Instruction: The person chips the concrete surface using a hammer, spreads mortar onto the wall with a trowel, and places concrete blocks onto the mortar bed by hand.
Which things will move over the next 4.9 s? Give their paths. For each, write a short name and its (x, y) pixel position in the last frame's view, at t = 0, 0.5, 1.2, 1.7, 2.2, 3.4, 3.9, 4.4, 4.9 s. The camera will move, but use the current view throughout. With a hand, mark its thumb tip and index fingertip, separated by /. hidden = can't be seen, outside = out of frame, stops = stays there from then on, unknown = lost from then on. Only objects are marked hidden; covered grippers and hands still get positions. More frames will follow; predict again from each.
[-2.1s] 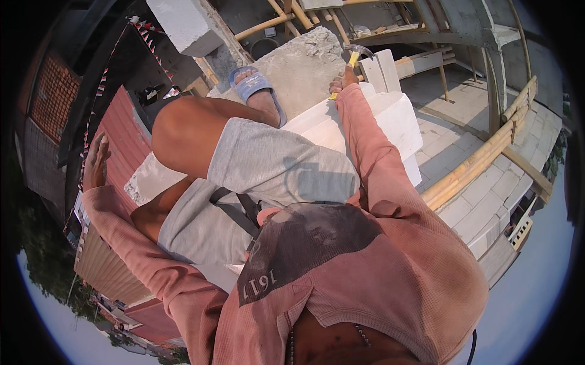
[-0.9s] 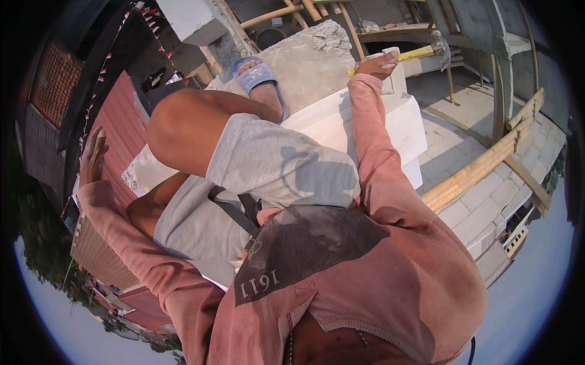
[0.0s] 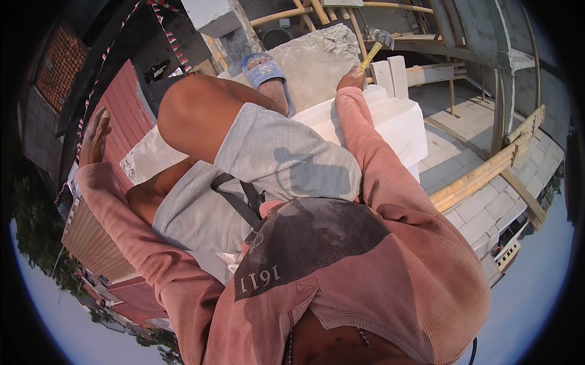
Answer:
yellow-handled hammer: (369, 57) (350, 56) outside (108, 174) (237, 251) hidden hidden hidden hidden
orange mortar bucket: hidden hidden hidden (172, 223) (172, 223) (172, 210) (171, 175) (202, 136) (220, 111)
orange-handled trowel: hidden hidden hidden (183, 224) (183, 224) (184, 210) (180, 173) (208, 118) (227, 104)
left hand: (103, 113)/(105, 111) (103, 114)/(106, 111) (128, 237)/(129, 220) (176, 270)/(175, 240) (229, 248)/(230, 244) (167, 217)/(165, 219) (156, 172)/(160, 171) (173, 148)/(176, 147) (177, 123)/(192, 129)
right hand: (362, 57)/(361, 68) (344, 58)/(347, 68) outside (138, 185)/(141, 158) (185, 254)/(180, 232) (267, 114)/(267, 106) (196, 152)/(200, 130) (206, 105)/(202, 100) (247, 96)/(241, 87)

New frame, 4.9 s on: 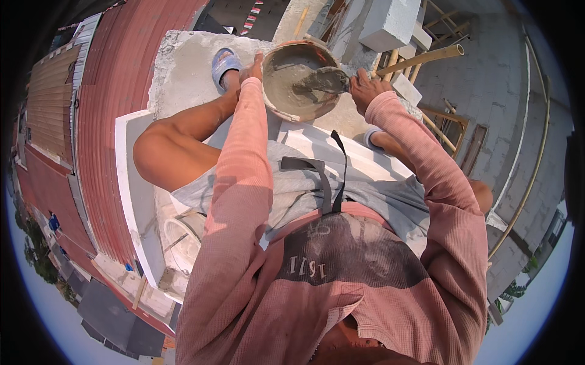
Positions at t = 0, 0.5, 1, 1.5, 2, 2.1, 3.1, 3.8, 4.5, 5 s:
orange mortar bucket: (300, 80) (309, 84) (299, 84) (311, 85) (308, 83) (299, 84) (314, 83) (297, 84) (323, 85) (282, 79)
orange-handled trowel: (335, 82) (319, 88) (384, 94) (416, 114) (415, 115) (412, 115) (329, 94) (404, 109) (325, 98) (337, 85)
left hand: (259, 53)/(254, 71) (273, 52)/(271, 68) (253, 53)/(262, 57) (271, 48)/(273, 56) (265, 50)/(267, 57) (261, 51)/(262, 57) (280, 50)/(273, 61) (259, 55)/(250, 61) (300, 49)/(290, 57) (233, 62)/(241, 67)
right hand: (360, 93)/(359, 84) (325, 95)/(334, 94) (407, 110)/(403, 116) (430, 133)/(431, 127) (429, 137)/(431, 131) (429, 137)/(430, 131) (351, 103)/(352, 116) (414, 128)/(416, 122) (329, 104)/(330, 106) (367, 101)/(365, 112)

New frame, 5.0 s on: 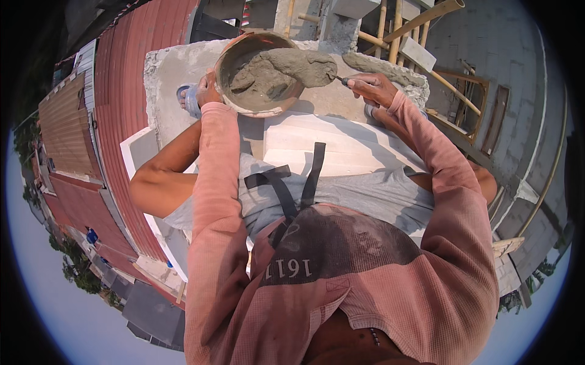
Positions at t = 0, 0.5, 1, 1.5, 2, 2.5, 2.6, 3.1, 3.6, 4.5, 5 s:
orange mortar bucket: (261, 74) (250, 80) (256, 78) (273, 74) (220, 93) (230, 87) (229, 84) (231, 80) (224, 82) (223, 89) (245, 85)
orange-handled trowel: (315, 69) (358, 64) (319, 67) (288, 84) (291, 48) (323, 53) (330, 56) (358, 78) (429, 101) (400, 93) (266, 77)
left hand: (209, 69)/(221, 70) (196, 73)/(205, 74) (215, 57)/(216, 63) (230, 53)/(229, 61) (174, 103)/(186, 104) (180, 92)/(190, 95) (179, 86)/(186, 92) (185, 65)/(181, 79) (178, 66)/(174, 79) (173, 82)/(179, 89) (206, 64)/(207, 77)
right hand: (351, 82)/(354, 94) (377, 87)/(380, 76) (351, 89)/(353, 80) (311, 89)/(323, 100) (312, 66)/(319, 62) (342, 78)/(345, 68) (351, 83)/(353, 74) (363, 91)/(370, 96) (432, 113)/(439, 116) (415, 106)/(416, 114) (280, 85)/(290, 82)

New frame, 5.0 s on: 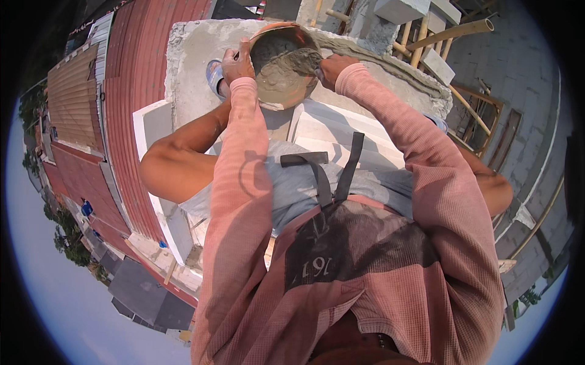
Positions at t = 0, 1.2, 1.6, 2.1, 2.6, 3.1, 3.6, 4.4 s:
orange mortar bucket: (283, 67) (267, 63) (266, 63) (266, 64) (267, 64) (260, 64) (236, 65) (208, 85)
orange-handled trowel: (306, 63) (456, 108) (453, 108) (446, 119) (402, 94) (277, 76) (248, 74) (207, 110)
left hand: (247, 38)/(243, 53) (223, 37)/(221, 49) (221, 36)/(223, 45) (220, 40)/(216, 51) (221, 41)/(217, 55) (217, 42)/(211, 53) (192, 48)/(196, 53) (166, 95)/(170, 97)
right hand: (320, 73)/(329, 72) (466, 128)/(467, 127) (460, 131)/(462, 127) (452, 124)/(451, 135) (429, 111)/(426, 122) (386, 85)/(392, 65) (416, 205)/(432, 201) (386, 206)/(410, 215)

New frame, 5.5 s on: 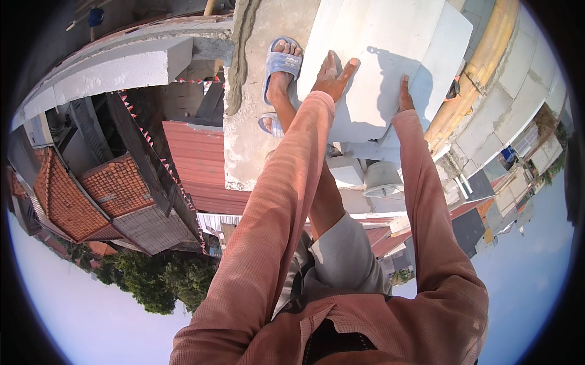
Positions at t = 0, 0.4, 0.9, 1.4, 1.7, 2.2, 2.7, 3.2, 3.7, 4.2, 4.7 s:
long white concrete block: (366, 59) (369, 68) (371, 53) (352, 58) (348, 56) (330, 37) (250, 54) (242, 46) (244, 32) (246, 23) (251, 23)
left hand: (357, 62)/(329, 55) (347, 63)/(329, 59) (382, 138)/(360, 105) (372, 122)/(354, 98) (368, 127)/(334, 92) (328, 125)/(284, 85) (261, 129)/(231, 100) (253, 117)/(233, 92) (257, 104)/(232, 76) (259, 105)/(231, 77) (258, 107)/(233, 84)
right hand: (401, 75)/(391, 82) (397, 91)/(398, 91) (359, 94)/(399, 93) (426, 50)/(412, 12) outside unknown

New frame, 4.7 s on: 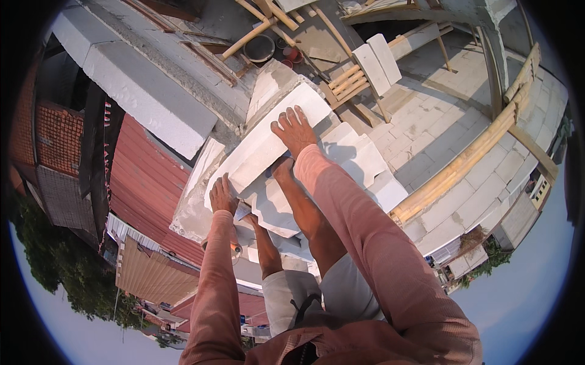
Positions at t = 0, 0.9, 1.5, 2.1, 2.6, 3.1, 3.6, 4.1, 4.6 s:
long white concrete block: (265, 146) (265, 141) (267, 138) (266, 136) (264, 137) (266, 144) (255, 156) stops
left hand: (235, 198)/(226, 173) (234, 199)/(221, 175) (233, 198)/(219, 174) (229, 197)/(214, 173) (230, 196)/(214, 173) (239, 196)/(221, 173) (204, 202)/(221, 193) (205, 198)/(218, 186) (206, 186)/(215, 179)
right hand: (287, 133)/(277, 121) (282, 135)/(273, 126) (280, 134)/(272, 127) (278, 132)/(268, 124) (276, 133)/(268, 125) (292, 128)/(278, 119) (312, 120)/(291, 109) (311, 112)/(294, 102) (312, 109)/(291, 98)

